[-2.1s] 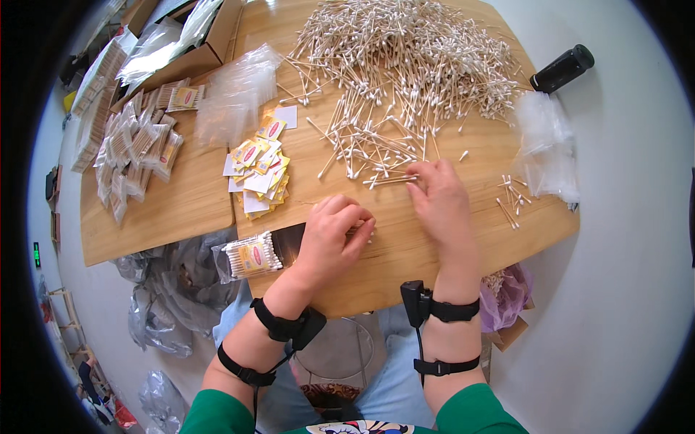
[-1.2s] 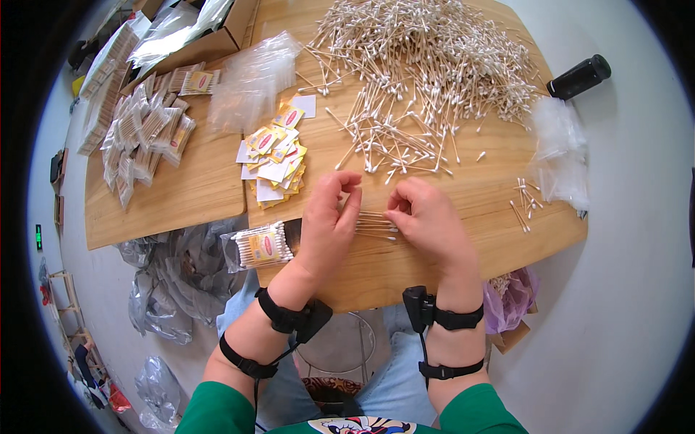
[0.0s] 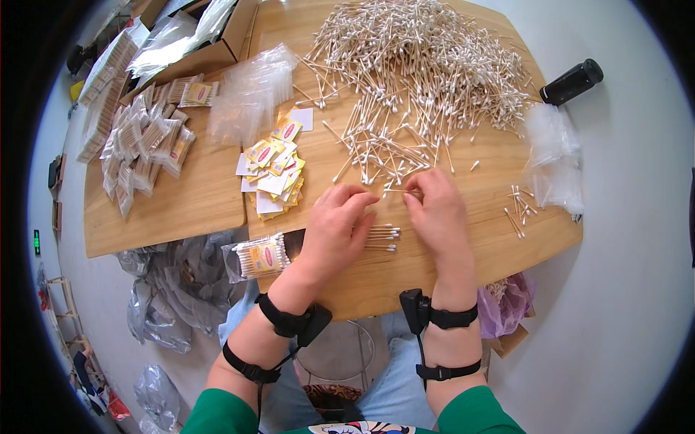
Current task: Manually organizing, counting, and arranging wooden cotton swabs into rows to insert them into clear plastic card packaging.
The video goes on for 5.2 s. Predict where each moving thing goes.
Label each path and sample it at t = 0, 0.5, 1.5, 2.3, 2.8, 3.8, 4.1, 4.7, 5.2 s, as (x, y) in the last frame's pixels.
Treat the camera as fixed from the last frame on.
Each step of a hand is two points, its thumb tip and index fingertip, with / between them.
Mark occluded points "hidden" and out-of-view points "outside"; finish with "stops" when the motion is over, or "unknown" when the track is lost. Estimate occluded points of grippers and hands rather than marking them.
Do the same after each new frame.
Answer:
row of wooden cotton swabs: (379, 237) (379, 237) (379, 237) (379, 237) (379, 237) (379, 237) (379, 237) (368, 245) (360, 251)
left hand: (372, 217)/(373, 205) (361, 204)/(359, 199) (358, 221)/(359, 216) (363, 223)/(363, 217) (358, 218)/(361, 209) (366, 212)/(362, 213) (361, 212)/(365, 212) (331, 212)/(356, 192) (226, 211)/(253, 199)
right hand: (407, 196)/(410, 189) (401, 209)/(404, 205) (437, 179)/(438, 178) (423, 205)/(426, 198) (393, 211)/(397, 209) (397, 209)/(397, 200) (411, 189)/(413, 174) (398, 211)/(387, 189) (369, 271)/(377, 223)

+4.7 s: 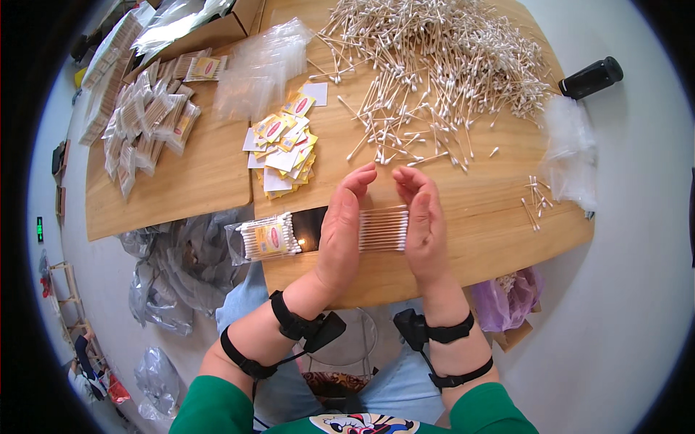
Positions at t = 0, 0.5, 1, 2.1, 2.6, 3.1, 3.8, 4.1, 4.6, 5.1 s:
clear packet of cotton swabs with yellow label: (265, 238) (265, 238) (270, 237) (270, 235) (282, 226) (279, 224) (245, 312) (308, 423) outside outside
row of wooden cotton swabs: (383, 229) (372, 235) (318, 227) (303, 230) hidden hidden hidden hidden hidden hidden
left hand: (343, 193)/(369, 173) (229, 190)/(259, 178) (254, 216)/(251, 224) (261, 244)/(260, 211) (276, 217)/(272, 206) (277, 215)/(274, 208) (264, 285)/(252, 272) (313, 350)/(302, 336) (308, 395)/(295, 388) (316, 398)/(300, 385)
right hand: (414, 195)/(402, 171) (379, 257)/(390, 206) (339, 247)/(339, 202) (315, 258)/(323, 194) (291, 246)/(308, 187) (280, 240)/(298, 192) (245, 318)/(254, 267) (299, 416)/(327, 381) outside outside

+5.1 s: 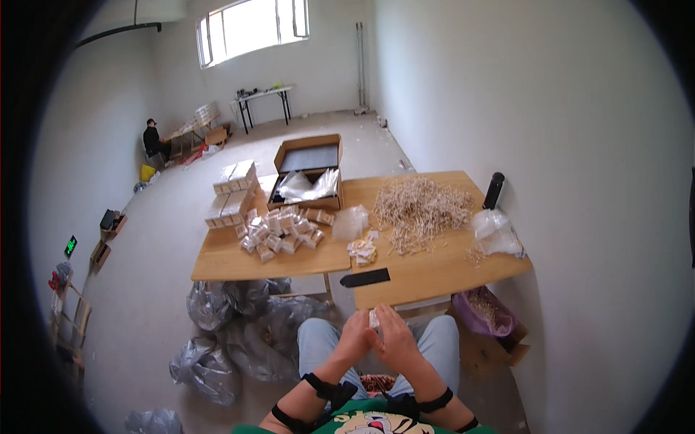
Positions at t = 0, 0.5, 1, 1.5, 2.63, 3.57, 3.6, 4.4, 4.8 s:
clear packet of cotton swabs with yellow label: (374, 320) (375, 323) (376, 332) (380, 344) (384, 333) (381, 333) (381, 333) (385, 331) (390, 329)
left hand: (379, 328)/(373, 317) (378, 331)/(378, 316) (386, 341)/(391, 324) (390, 360)/(396, 349) (383, 325)/(389, 324) (377, 321)/(376, 322) (379, 322)/(377, 322) (386, 325)/(382, 324) (385, 324)/(381, 323)
right hand: (365, 332)/(379, 311) (375, 332)/(377, 316) (381, 336)/(381, 330) (386, 339)/(388, 338) (399, 323)/(402, 324) (391, 329)/(395, 328) (391, 329)/(395, 327) (389, 327)/(394, 326) (401, 325)/(405, 325)

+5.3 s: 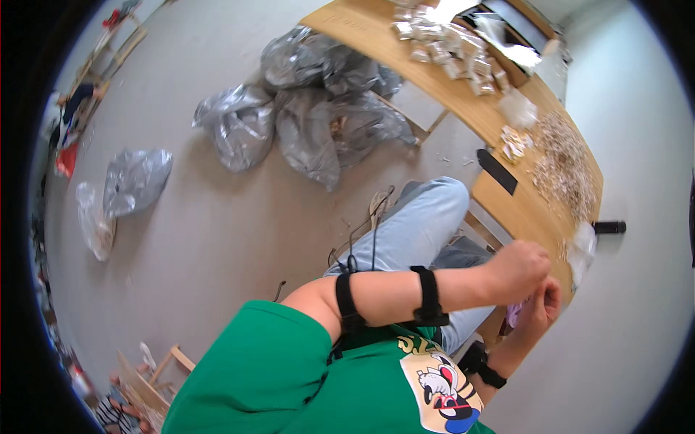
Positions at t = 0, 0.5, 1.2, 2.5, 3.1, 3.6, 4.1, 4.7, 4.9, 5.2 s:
clear packet of cotton swabs with yellow label: hidden hidden hidden (505, 261) (507, 258) (504, 258) (503, 263) (476, 248) (480, 242) (475, 223)
left hand: (537, 281)/(535, 278) (558, 288)/(555, 285) (533, 276)/(529, 267) (508, 263)/(508, 251) (512, 253)/(508, 253) (513, 250)/(511, 248) (516, 251)/(510, 251) (486, 241)/(483, 244) (490, 232)/(488, 236) (480, 211)/(477, 220)
right hand: (537, 284)/(536, 285) (560, 292)/(564, 278) (537, 281)/(538, 286) (509, 268)/(508, 263) (514, 259)/(513, 258) (518, 257)/(511, 241) (520, 261)/(511, 245) (491, 244)/(481, 231) (492, 240)/(483, 226) (489, 226)/(481, 215)

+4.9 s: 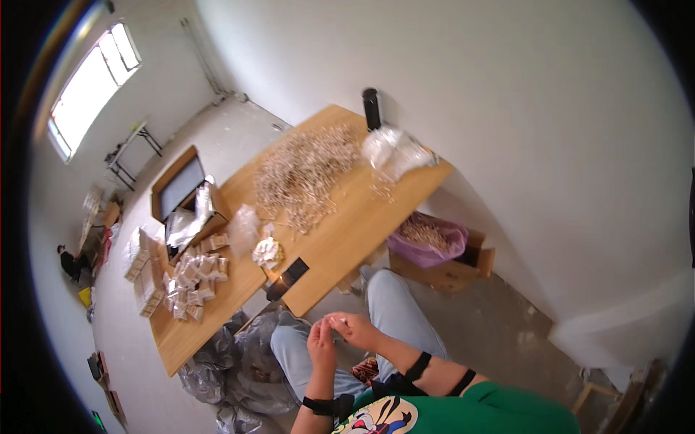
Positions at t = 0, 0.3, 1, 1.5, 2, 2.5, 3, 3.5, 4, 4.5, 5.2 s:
clear packet of cotton swabs with yellow label: (332, 330) (320, 324) (285, 260) (294, 256) (292, 261) (181, 282) hidden hidden hidden hidden hidden
small empty clear plastic bag: hidden hidden hidden hidden hidden hidden (242, 254) (276, 258) (288, 260) (297, 264) (305, 271)
left hand: (322, 322)/(329, 319) (310, 318)/(320, 317) (280, 258)/(285, 257) (292, 258)/(288, 261) (282, 260)/(281, 265) (184, 271)/(182, 274) (244, 254)/(240, 257) (276, 257)/(273, 262) (283, 259)/(283, 260) (288, 257)/(289, 257) (290, 270)/(292, 271)
right hand: (329, 321)/(323, 318) (322, 314)/(316, 314) (287, 256)/(286, 252) (293, 254)/(296, 249) (296, 250)/(301, 246) (305, 226)/(308, 229) (307, 223)/(310, 226) (283, 254)/(282, 250) (291, 255)/(289, 258) (292, 258)/(300, 260) (297, 258)/(300, 262)

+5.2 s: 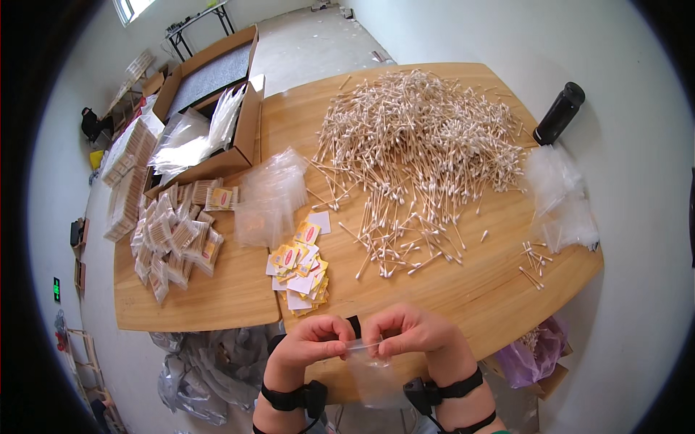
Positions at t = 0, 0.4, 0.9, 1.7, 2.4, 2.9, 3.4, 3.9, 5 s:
small empty clear plastic bag: (371, 371) (337, 370) (304, 360) (265, 347) (273, 349) (285, 348) hidden hidden hidden
left hand: (342, 347)/(343, 344) (338, 358)/(348, 333) (326, 374)/(309, 344) (271, 351)/(260, 333) (297, 349)/(303, 314) (314, 360)/(322, 320) (404, 267)/(412, 229) (520, 180)/(522, 159) (449, 279)/(449, 249)
right hand: (370, 349)/(370, 349) (376, 372)/(355, 371) (350, 367)/(317, 369) (404, 291)/(389, 265) (417, 281)/(404, 258) (444, 259)/(436, 242) (466, 250)/(465, 238) (489, 255)/(491, 243) (517, 255)/(533, 240)

